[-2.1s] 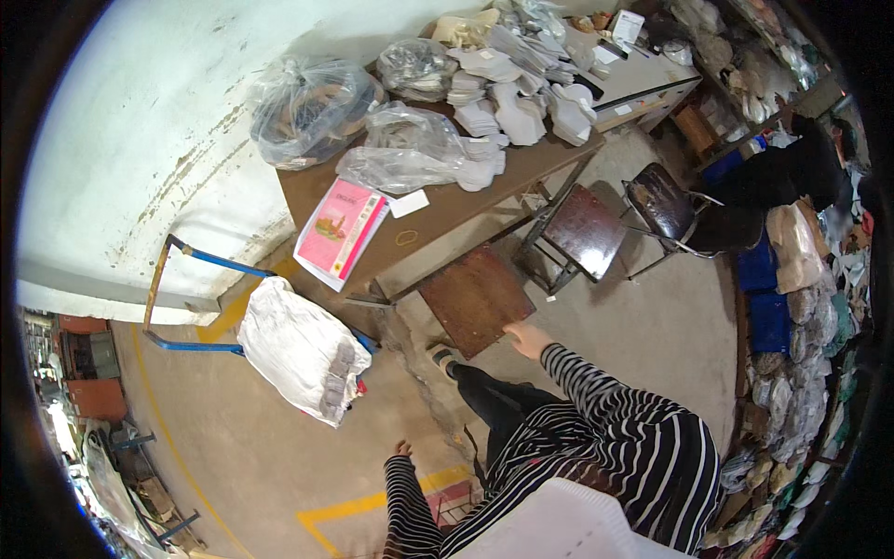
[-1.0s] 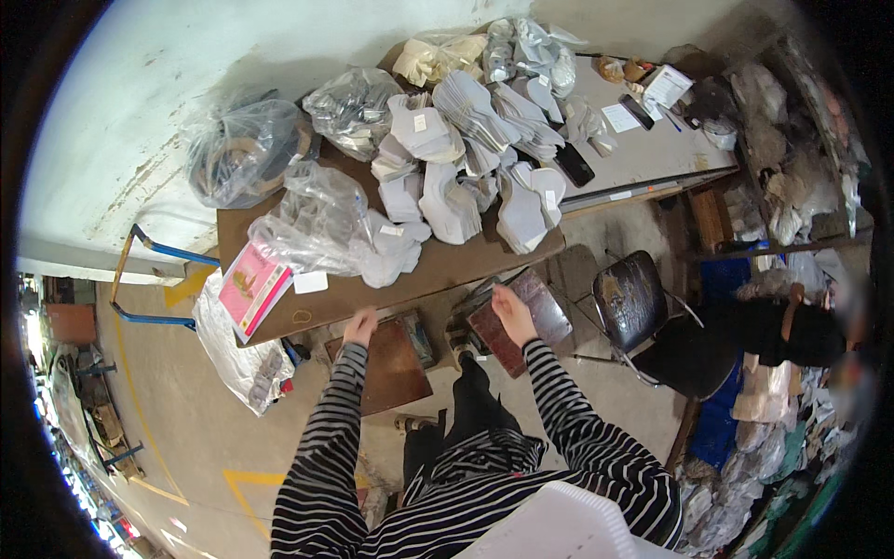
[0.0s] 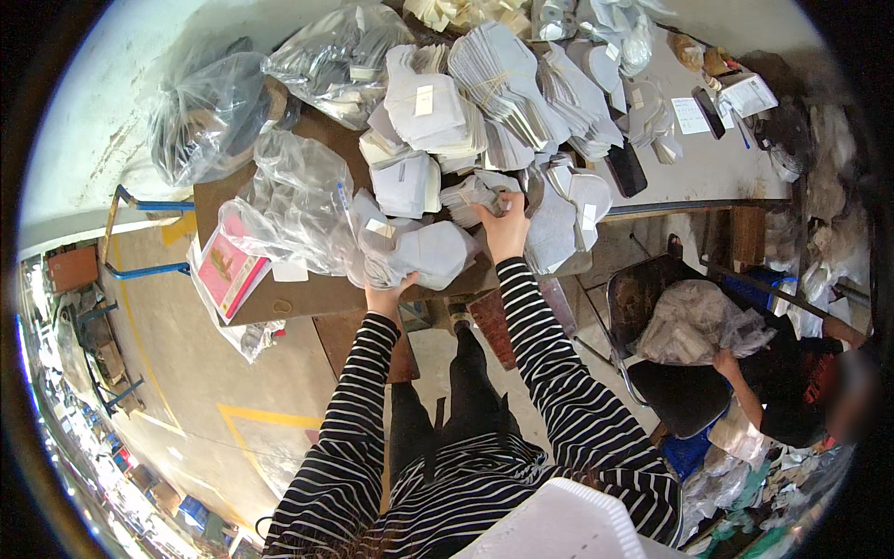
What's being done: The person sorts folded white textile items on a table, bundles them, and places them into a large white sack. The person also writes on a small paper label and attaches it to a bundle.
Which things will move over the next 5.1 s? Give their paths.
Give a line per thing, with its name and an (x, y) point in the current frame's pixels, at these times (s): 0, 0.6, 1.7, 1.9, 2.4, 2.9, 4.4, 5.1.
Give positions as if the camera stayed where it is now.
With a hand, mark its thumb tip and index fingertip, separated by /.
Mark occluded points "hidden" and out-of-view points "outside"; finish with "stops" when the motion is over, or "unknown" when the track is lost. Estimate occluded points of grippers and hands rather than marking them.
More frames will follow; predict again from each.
bunch of small grey textile bundles: (478, 196) (425, 203) (367, 339) (361, 357) (380, 406) (374, 420) (357, 421) (360, 431)
stack of grey-white textile cutouts: (423, 254) (543, 232) (317, 168) stops
thick labelled stack of white cutouts: (427, 106) (427, 106) (427, 106) (421, 107) (366, 119) (271, 227) (294, 233) (294, 233)
stack of white textile cutouts: (383, 141) (383, 141) (383, 141) (383, 141) (383, 141) (383, 141) (391, 123) (354, 124)
left hand: (416, 274)/(395, 253) (451, 221)/(417, 191) (331, 312)/(371, 299) (329, 334)/(363, 319) (352, 390)/(384, 372) (344, 407)/(370, 389) (332, 406)/(355, 392) (336, 418)/(359, 401)
right hand: (479, 204)/(506, 194) (531, 265)/(550, 264) (428, 297)/(426, 279) (460, 129)/(509, 106) (392, 123)/(447, 88) (297, 231)/(311, 197) (385, 144)/(385, 91) (383, 144)/(371, 96)

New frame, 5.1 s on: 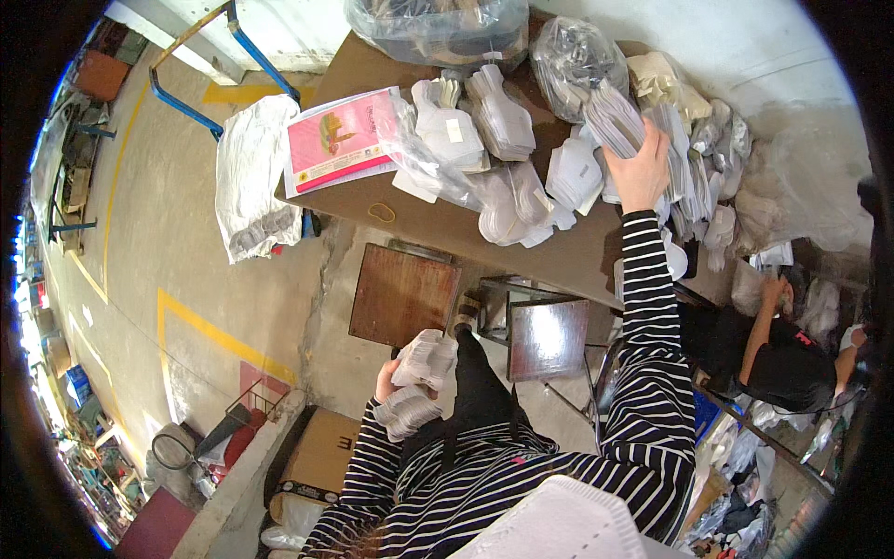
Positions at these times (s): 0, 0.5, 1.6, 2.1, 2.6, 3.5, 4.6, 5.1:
bunch of small grey textile bundles: (418, 382) (415, 388) (436, 376) (380, 388) (423, 366) (460, 372) (455, 375) (444, 378)
stack of white textile cutouts: (612, 120) (469, 113) hidden (477, 112) stops
stack of paddle-shaped white cutouts: (677, 154) (677, 154) (505, 137) (391, 132) (392, 178) stops
stack of wide white cutouts: (574, 172) (574, 172) (574, 172) (574, 172) (572, 164) (556, 168) (555, 163) (542, 144)
left hand: (393, 359)/(425, 350) (382, 363)/(417, 350) (408, 351)/(443, 347) (391, 380)/(378, 342) (416, 357)/(428, 322) (436, 353)/(464, 345) (429, 352)/(459, 346) (412, 358)/(445, 345)
right hand: (611, 146)/(642, 116) (482, 164)/(466, 130) (522, 151)/(536, 123) (396, 152)/(424, 136) (569, 170)/(595, 189) (589, 170)/(588, 169) (556, 150)/(589, 149) (569, 153)/(559, 124)

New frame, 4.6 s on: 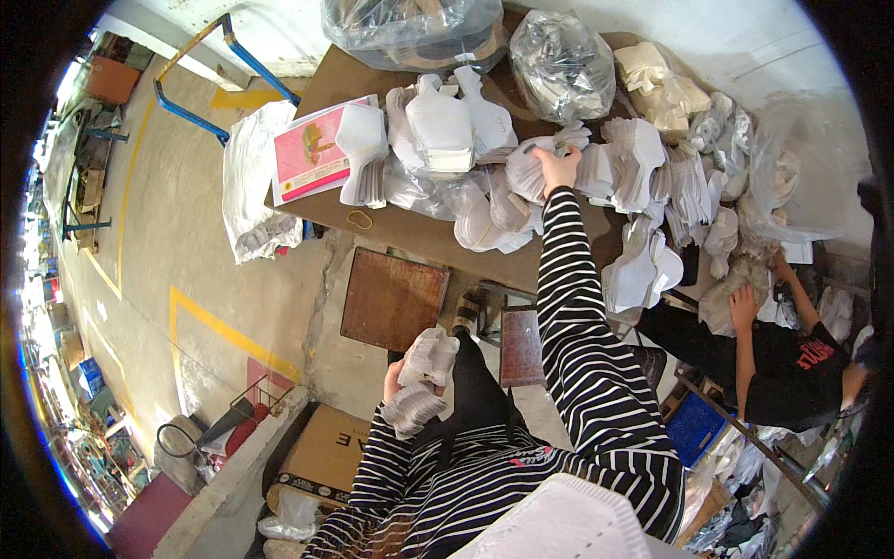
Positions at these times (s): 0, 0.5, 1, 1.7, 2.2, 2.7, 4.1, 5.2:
bunch of small grey textile bundles: (422, 380) (412, 383) (385, 391) (409, 388) (430, 396) (431, 383) (458, 389) (438, 387)
stack of wide white cutouts: (536, 165) (501, 148) (370, 127) (376, 134) stops
labelled bundle of curved grey cutouts: (493, 212) (493, 212) (493, 212) (488, 207) (514, 224) (546, 251) stops
stack of long grey-white cutouts: (629, 270) (629, 270) (629, 270) (629, 270) (629, 270) (629, 270) (607, 254) (514, 92)
left hand: (397, 357)/(427, 352) (382, 362)/(415, 351) (354, 370)/(387, 351) (384, 361)/(420, 367) (403, 367)/(438, 366) (408, 349)/(435, 357) (438, 362)/(470, 360) (406, 368)/(441, 362)
right hand: (535, 152)/(574, 149) (528, 156)/(523, 125) (380, 128)/(398, 100) (489, 240)/(514, 198) (524, 255)/(514, 218) (591, 261)/(620, 239) (593, 286)/(628, 255) (608, 159)/(645, 143)

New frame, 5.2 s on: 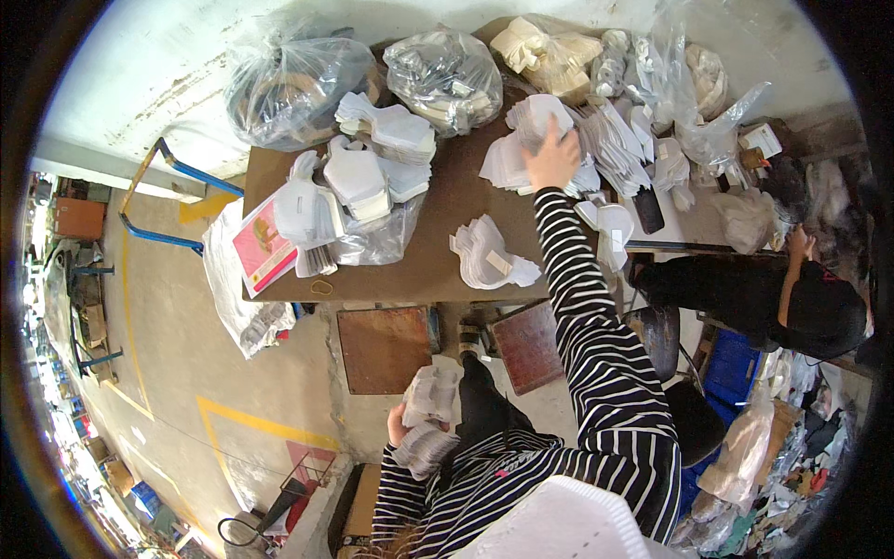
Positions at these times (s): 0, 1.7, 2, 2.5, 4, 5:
bunch of small grey textile bundles: (429, 414) (416, 401) (420, 403) (417, 407) (435, 388) (432, 379)
thick stack of bottle-shaped cutouts: (543, 126) (367, 144) stops
stack of bottle-shaped white cutouts: (610, 144) (614, 140) (588, 131) (307, 184) (300, 198) (300, 198)
banded stack of white and cream cutouts: hidden (566, 157) (566, 157) (566, 157) (566, 157) (515, 117)
left hand: (393, 405)/(425, 390) (384, 385)/(413, 371) (390, 388)/(420, 374) (419, 398)/(414, 366) (427, 369)/(441, 349) (435, 366)/(446, 345)
right hand: (519, 146)/(545, 115) (636, 139)/(640, 140) (621, 155)/(615, 148) (316, 215)/(299, 196) (559, 227)/(584, 206) (516, 147)/(540, 137)

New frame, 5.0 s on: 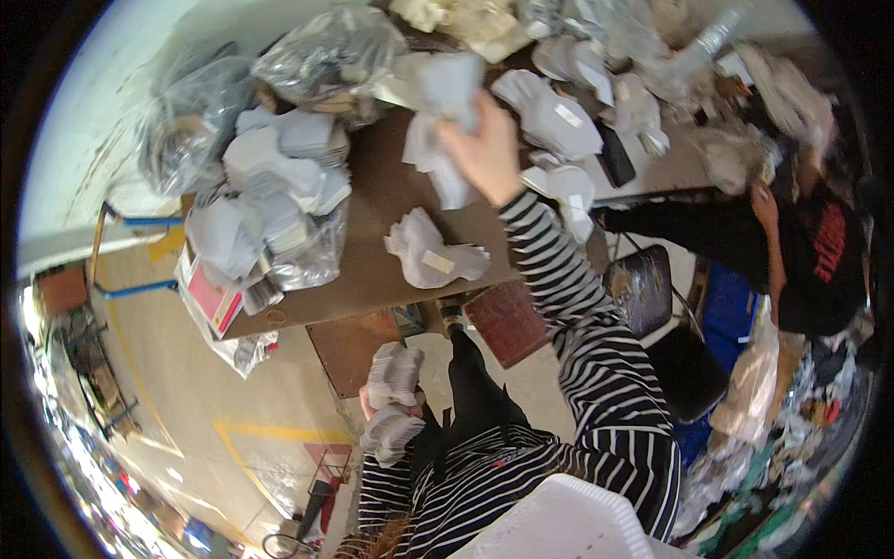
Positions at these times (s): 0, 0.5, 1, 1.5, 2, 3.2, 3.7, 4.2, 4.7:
bunch of small grey textile bundles: (393, 400) (400, 407) (393, 403) (382, 406) (372, 403) (385, 415) (333, 453) (302, 453) (338, 322)
banded stack of white and cream cutouts: (437, 84) (384, 166) stops
stack of vase-shaped white cutouts: (436, 158) (443, 130) (452, 140) (291, 142) (305, 136) stops
large labelled rubber-banded stack of cutouts: (552, 116) (552, 116) (552, 116) (552, 116) (552, 115) (350, 119) (168, 184) (249, 169) (251, 180)
left hand: (392, 388)/(403, 359) (380, 394)/(402, 367) (367, 387)/(392, 374) (386, 390)/(384, 365) (366, 388)/(376, 366) (357, 405)/(380, 375) (337, 447)/(336, 417) (315, 441)/(301, 420) (323, 300)/(341, 278)
right hand: (434, 127)/(467, 105) (433, 105)/(483, 77) (443, 136)/(469, 109) (275, 125)/(289, 77) (570, 111)/(604, 110) (443, 79)/(425, 77) (212, 136)/(229, 128) (295, 144)/(335, 108) (573, 111)/(609, 89)

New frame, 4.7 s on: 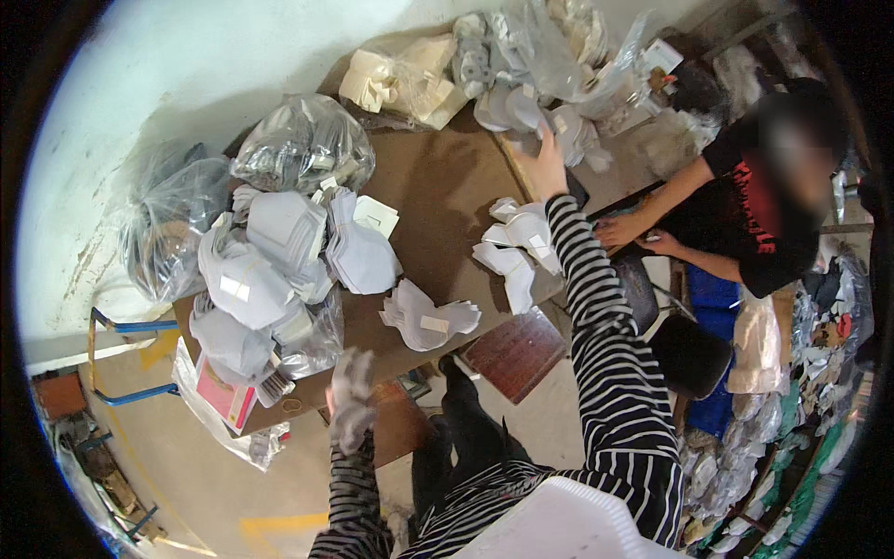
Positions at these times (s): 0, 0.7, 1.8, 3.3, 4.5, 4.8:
bunch of small grey textile bundles: (352, 398) (340, 364) (345, 361) (333, 365) (333, 375) (331, 378)
labelled bundle of rounded white cutouts: (522, 112) (507, 108) (477, 280) stops
labelled bundle of curved white cutouts: hidden hidden (567, 139) (570, 150) (491, 209) (491, 209)
small labelled bundle of white cutouts: hidden hidden hidden (540, 161) (532, 140) (529, 141)
left hand: (334, 382)/(345, 358) (323, 361)/(331, 345) (328, 359)/(341, 348) (330, 364)/(338, 355) (322, 365)/(336, 354) (346, 373)/(352, 374)
right hand: (516, 153)/(543, 123) (514, 131)/(518, 90) (513, 306)/(486, 280) (575, 182)/(572, 177) (525, 152)/(553, 155) (548, 152)/(557, 149)

